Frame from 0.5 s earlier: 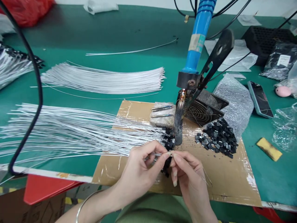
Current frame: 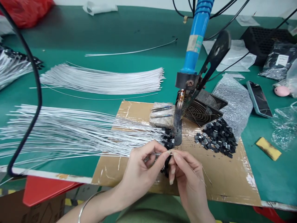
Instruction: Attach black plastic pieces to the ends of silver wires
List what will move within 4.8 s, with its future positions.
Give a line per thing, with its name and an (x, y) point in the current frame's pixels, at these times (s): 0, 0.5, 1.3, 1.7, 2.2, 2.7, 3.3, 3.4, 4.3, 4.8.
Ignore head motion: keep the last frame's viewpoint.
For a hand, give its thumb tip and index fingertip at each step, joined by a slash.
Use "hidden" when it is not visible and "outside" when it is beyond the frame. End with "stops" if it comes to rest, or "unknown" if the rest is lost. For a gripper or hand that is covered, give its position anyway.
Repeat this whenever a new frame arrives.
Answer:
thin solder wire: (194, 171) (195, 167) (193, 170) (195, 168) (194, 168) (199, 165) (230, 179) (231, 179) (200, 171) (196, 171)
small black plastic piece: hidden hidden hidden hidden hidden hidden (211, 144) (214, 143) (176, 148) (171, 149)
left hand: (169, 152)/(167, 161) (167, 150)/(166, 158) (166, 152)/(165, 160) (166, 154)/(166, 163) (166, 153)/(166, 161) (164, 149)/(164, 156) (164, 149)/(164, 153) (165, 149)/(164, 153) (166, 149)/(165, 154) (170, 150)/(170, 157)
right hand: (176, 155)/(170, 155) (182, 151)/(172, 149) (173, 156)/(169, 157) (174, 157)/(171, 162) (175, 156)/(171, 157) (207, 152)/(181, 152) (214, 145)/(211, 146) (216, 145)/(214, 145) (179, 147)/(174, 149) (175, 147)/(171, 150)

